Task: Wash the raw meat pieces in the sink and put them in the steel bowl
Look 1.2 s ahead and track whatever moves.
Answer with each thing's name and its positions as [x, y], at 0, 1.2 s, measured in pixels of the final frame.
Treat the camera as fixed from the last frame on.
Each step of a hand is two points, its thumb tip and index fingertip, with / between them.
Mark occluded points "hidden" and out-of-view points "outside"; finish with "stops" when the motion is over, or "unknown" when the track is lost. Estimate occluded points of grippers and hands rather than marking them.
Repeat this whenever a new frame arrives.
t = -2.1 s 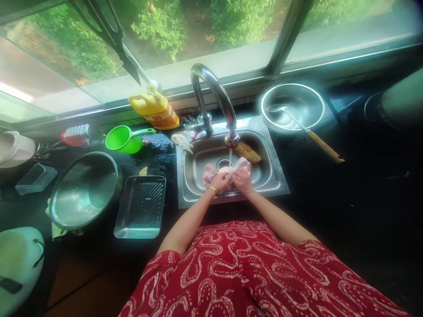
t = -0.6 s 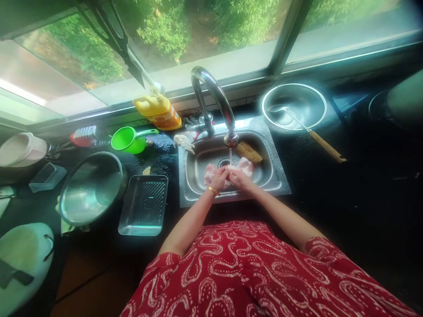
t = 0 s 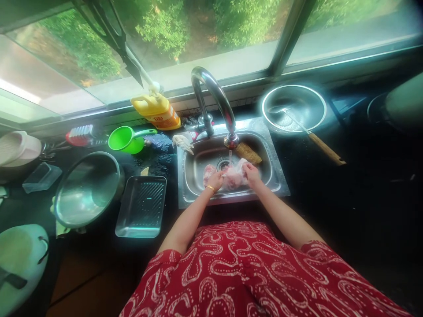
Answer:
left hand: [223, 178]/[227, 175] [229, 181]/[221, 165]
right hand: [240, 164]/[243, 169] [248, 160]/[253, 165]

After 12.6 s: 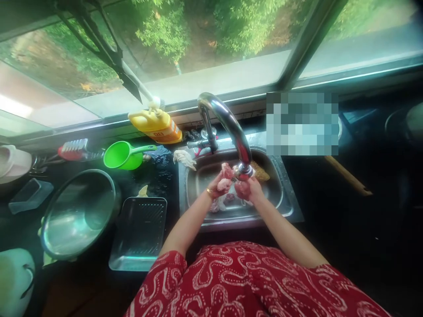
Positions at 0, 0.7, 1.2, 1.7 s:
bunch of raw meat pieces: [231, 181] [237, 185] [244, 177] [242, 180]
left hand: [225, 170]/[230, 178] [239, 176]/[242, 177] [239, 173]/[240, 175] [242, 176]/[242, 177]

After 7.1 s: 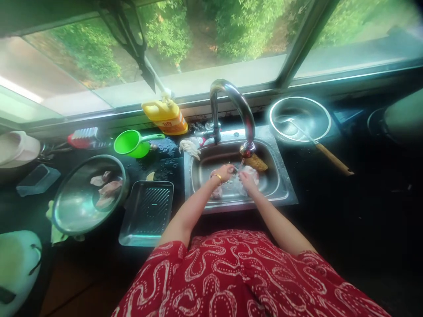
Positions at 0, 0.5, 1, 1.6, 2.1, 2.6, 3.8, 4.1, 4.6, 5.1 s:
pink raw meat portion: [216, 188] [214, 185] [212, 182] [231, 177] [231, 176] [232, 184] [229, 185] [227, 185] [221, 190] [224, 188]
thin clear plastic bag: hidden hidden [210, 176] [231, 170] [231, 169] [234, 177] [235, 182] [232, 181] [221, 186] [218, 187]
left hand: [235, 172]/[236, 168] [105, 177]/[94, 171] [205, 179]/[202, 169] [228, 179]/[229, 179] [228, 179]/[228, 179] [230, 183]/[230, 184] [225, 186]/[227, 186] [228, 188]/[228, 187] [219, 200]/[220, 200] [219, 196]/[217, 198]

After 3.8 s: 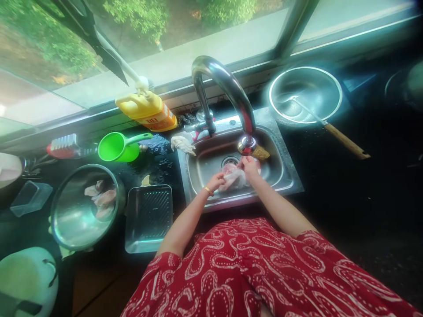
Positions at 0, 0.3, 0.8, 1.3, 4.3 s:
pink raw meat portion: [230, 175] [227, 176] [222, 181] [224, 179] [242, 170]
thin clear plastic bag: [236, 177] [233, 176] [222, 183] [219, 183] [205, 179]
left hand: [226, 181]/[228, 180] [229, 183]/[229, 182] [221, 198]/[222, 197] [221, 192]/[219, 193] [245, 167]/[241, 160]
right hand: [241, 158]/[243, 161] [241, 159]/[241, 161] [233, 174]/[231, 171] [225, 190]/[219, 189] [237, 159]/[238, 154]

